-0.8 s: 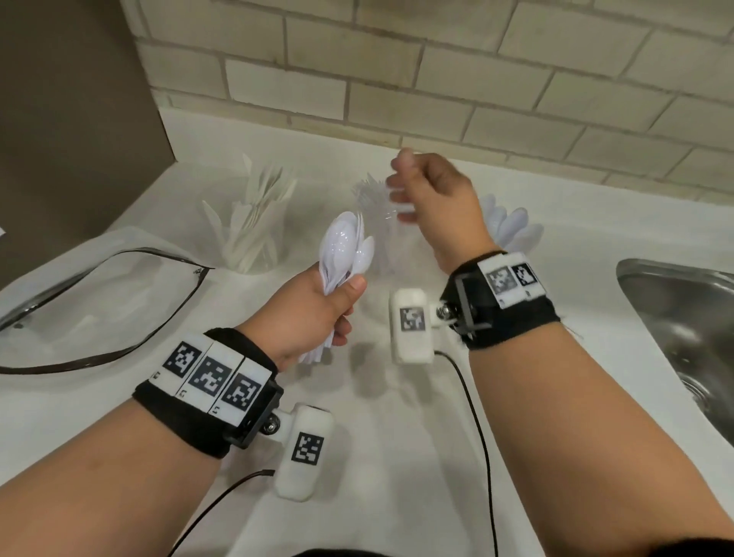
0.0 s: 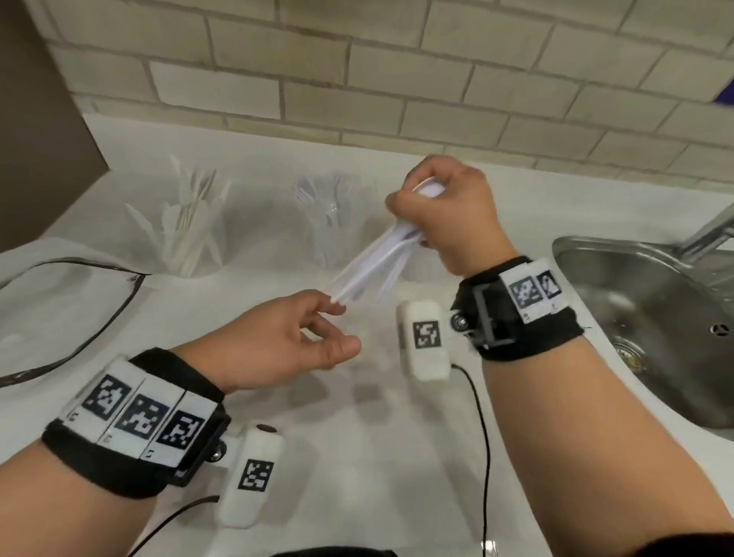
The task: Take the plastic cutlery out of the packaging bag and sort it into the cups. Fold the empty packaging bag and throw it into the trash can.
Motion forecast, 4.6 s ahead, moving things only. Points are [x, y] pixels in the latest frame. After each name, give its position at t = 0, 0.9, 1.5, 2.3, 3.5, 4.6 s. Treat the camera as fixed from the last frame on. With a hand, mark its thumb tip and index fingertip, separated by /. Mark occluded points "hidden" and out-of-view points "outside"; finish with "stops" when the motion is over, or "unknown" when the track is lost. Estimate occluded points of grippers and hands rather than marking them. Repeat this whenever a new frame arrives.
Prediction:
translucent packaging bag with dark zipper: [60, 310] outside [116, 364] [235, 330] [283, 267] [238, 265]
left hand: [366, 340]/[350, 316] [145, 343]/[107, 336] [220, 267]/[231, 249] [231, 239]/[229, 278] [223, 265]/[142, 170] [308, 270]/[300, 247]
right hand: [392, 200]/[405, 195] [417, 193]/[429, 181] [240, 283]/[274, 208] [308, 218]/[306, 217] [422, 305]/[406, 248] [318, 337]/[295, 273]

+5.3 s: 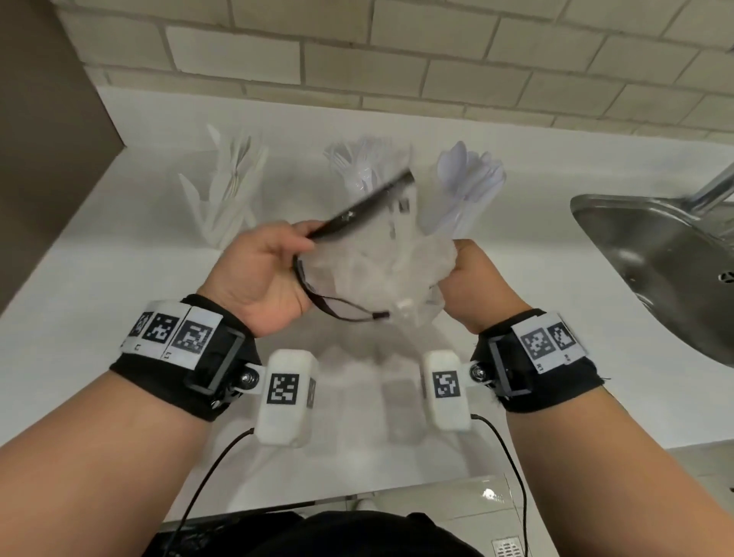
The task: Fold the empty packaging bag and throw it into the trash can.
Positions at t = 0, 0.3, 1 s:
translucent packaging bag with dark zipper: [376, 258] [380, 274] [354, 299]
left hand: [328, 249]/[355, 230] [370, 295]/[338, 265] [374, 301]/[372, 239]
right hand: [418, 281]/[398, 269] [409, 280]/[384, 250] [354, 302]/[360, 278]

